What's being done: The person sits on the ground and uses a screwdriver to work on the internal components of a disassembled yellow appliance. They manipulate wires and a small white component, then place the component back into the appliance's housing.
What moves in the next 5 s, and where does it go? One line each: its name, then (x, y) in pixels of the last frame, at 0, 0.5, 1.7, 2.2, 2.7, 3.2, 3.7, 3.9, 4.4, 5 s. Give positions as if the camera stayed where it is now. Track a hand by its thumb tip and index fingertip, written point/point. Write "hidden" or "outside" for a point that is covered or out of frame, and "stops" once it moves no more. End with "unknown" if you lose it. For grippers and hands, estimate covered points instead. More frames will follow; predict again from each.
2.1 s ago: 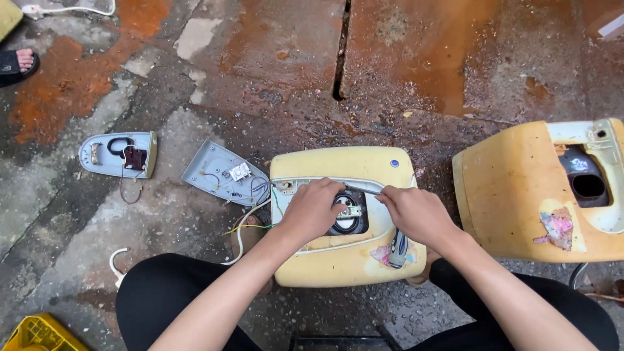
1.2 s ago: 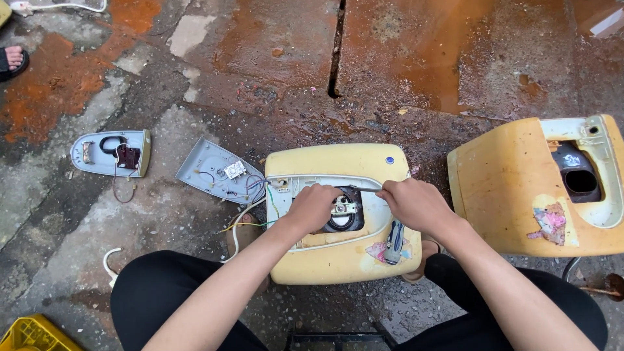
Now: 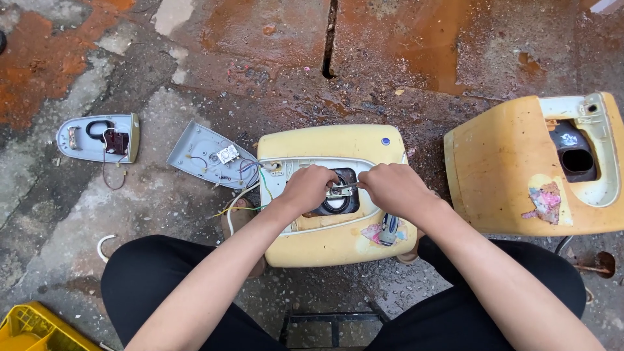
silver combination wrench: (356, 184) hidden hidden hidden hidden hidden (348, 172) (351, 172) hidden hidden
left hand: (327, 187)/(334, 185) (332, 193)/(336, 188) (339, 190)/(335, 193) (344, 196)/(331, 193) (343, 184)/(330, 196) (338, 190)/(334, 191) (340, 191)/(338, 190) (342, 190)/(340, 192) (342, 195)/(337, 200) (358, 197)/(355, 176)
right hand: (367, 181)/(368, 185) (360, 182)/(362, 187) (352, 187)/(364, 193) (359, 179)/(363, 180) (351, 176)/(348, 177) (357, 173)/(354, 176) (354, 176)/(358, 173) (355, 174)/(361, 173) (350, 177)/(354, 174) (353, 185)/(357, 181)

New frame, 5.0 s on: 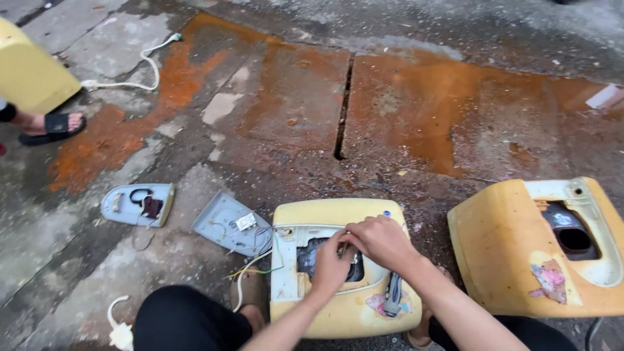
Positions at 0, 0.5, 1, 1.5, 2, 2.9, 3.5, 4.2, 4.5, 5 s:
silver combination wrench: hidden hidden hidden hidden hidden hidden (354, 234) (361, 234) (362, 232) (366, 248)
left hand: (354, 250)/(351, 231) (349, 250)/(345, 232) (348, 242)/(347, 230) (348, 240)/(348, 239) (352, 242)/(348, 241) (354, 242)/(349, 248) (358, 234)/(359, 228) (367, 233)/(369, 227) (370, 231)/(374, 230) (369, 262)/(375, 238)
right hand: (347, 238)/(351, 234) (346, 243)/(347, 238) (348, 237)/(349, 235) (371, 245)/(354, 236) (357, 252)/(356, 254) (356, 259)/(351, 255) (350, 250)/(352, 252) (359, 251)/(358, 251) (361, 256)/(359, 250) (358, 257)/(353, 244)

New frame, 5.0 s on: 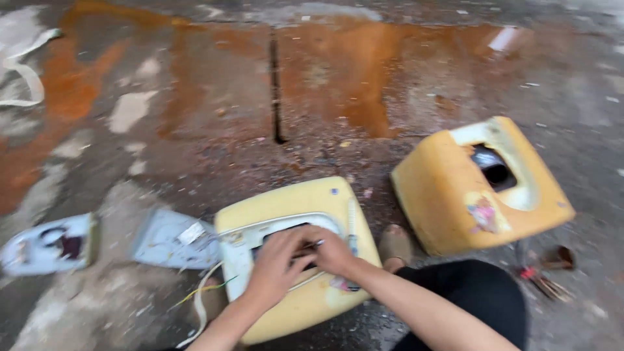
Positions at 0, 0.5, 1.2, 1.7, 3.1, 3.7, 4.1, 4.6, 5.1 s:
silver combination wrench: (310, 246) (320, 213) (321, 215) (317, 210) (269, 271) (266, 275) (271, 272) (266, 270) (270, 276)
left hand: (312, 262)/(315, 235) (291, 279)/(288, 253) (286, 258)/(287, 245) (280, 262)/(277, 231) (255, 282)/(247, 294) (246, 285)/(243, 293) (251, 284)/(247, 294) (252, 284)/(241, 296) (253, 289)/(245, 300)
right hand: (303, 256)/(295, 245) (298, 225)/(297, 227) (309, 201)/(300, 222) (304, 206)/(308, 229) (310, 208)/(309, 198) (313, 204)/(312, 198) stops

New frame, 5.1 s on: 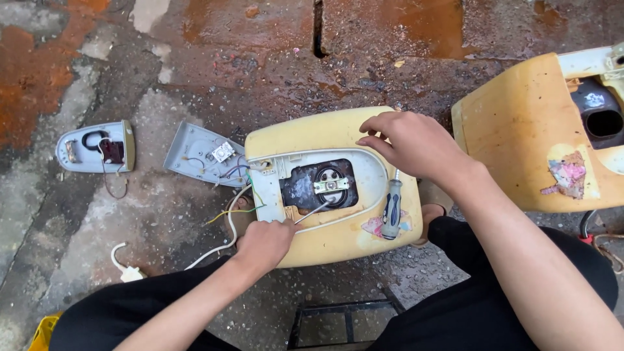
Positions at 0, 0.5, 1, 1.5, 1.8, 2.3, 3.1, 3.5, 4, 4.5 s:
silver combination wrench: (309, 214) (311, 190) (313, 164) (326, 154) (333, 153) (325, 151) (262, 170) (261, 166) (196, 175) (272, 194)
gray and blue screwdriver: (395, 187) (395, 187) (395, 187) (395, 187) (395, 187) (395, 187) (374, 214) (372, 216) (360, 190) (366, 183)
left hand: (291, 225)/(283, 235) (296, 232)/(286, 244) (315, 208)/(302, 205) (319, 185)/(310, 193) (319, 185)/(313, 192) (323, 183)/(307, 191) (254, 190)/(279, 205) (254, 185)/(277, 201) (191, 186)/(199, 190) (275, 199)/(275, 197)
right hand: (369, 138)/(366, 131) (369, 141)/(366, 133) (348, 193)/(345, 177) (344, 186)/(332, 175) (335, 188)/(332, 180) (339, 183)/(336, 168) (372, 222)/(375, 206) (368, 218)/(366, 203) (358, 209)/(373, 180) (366, 196)/(371, 172)

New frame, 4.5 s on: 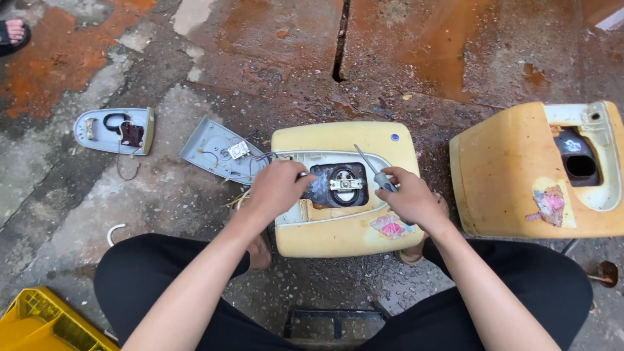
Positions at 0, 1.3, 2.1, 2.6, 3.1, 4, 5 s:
silver combination wrench: (304, 175) (350, 182) (378, 152) (397, 150) (395, 146) (351, 211) (355, 175)
gray and blue screwdriver: (382, 180) (397, 187) stops
green and yellow wire: (240, 200) (240, 200) (240, 200) (268, 199) (236, 173) (313, 189) (310, 172)
left hand: (307, 178)/(305, 179) (346, 187)/(348, 188) (268, 116)/(272, 120) (223, 206)/(231, 199) (186, 123)/(195, 122) (308, 205)/(316, 185) (278, 189)/(276, 184)
right hand: (382, 191)/(386, 172) (389, 185)/(412, 171) (380, 158)/(371, 156) (395, 150)/(389, 149) (393, 147)/(387, 147) (332, 214)/(342, 212) (350, 192)/(348, 181)

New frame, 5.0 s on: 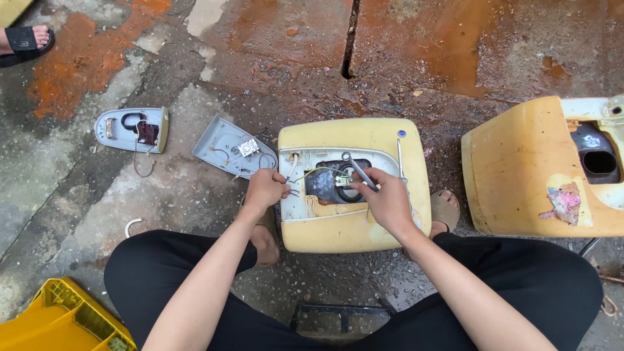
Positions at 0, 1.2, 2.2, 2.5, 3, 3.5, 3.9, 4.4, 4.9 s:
silver combination wrench: (361, 173) (372, 186) (375, 193) (374, 195) (376, 197) (389, 179) (392, 173) (381, 176) (390, 186)
green and yellow wire: (317, 170) (342, 165) (316, 201) (330, 215) (333, 216) (336, 213) (319, 192) (320, 189) (298, 199)
left hand: (286, 187)/(284, 182) (318, 177)/(324, 166) (311, 211)/(308, 212) (325, 216)/(327, 210) (332, 213)/(327, 209) (334, 217)/(332, 208) (334, 218)/(332, 206) (337, 222)/(338, 210) (231, 129)/(232, 126)
right hand: (355, 190)/(353, 178) (358, 188)/(357, 183) (359, 199)/(365, 195) (362, 203)/(366, 196) (367, 203)/(368, 195) (383, 179)/(381, 176) (384, 169)/(383, 167) (374, 169)/(372, 167) (380, 170)/(373, 175)

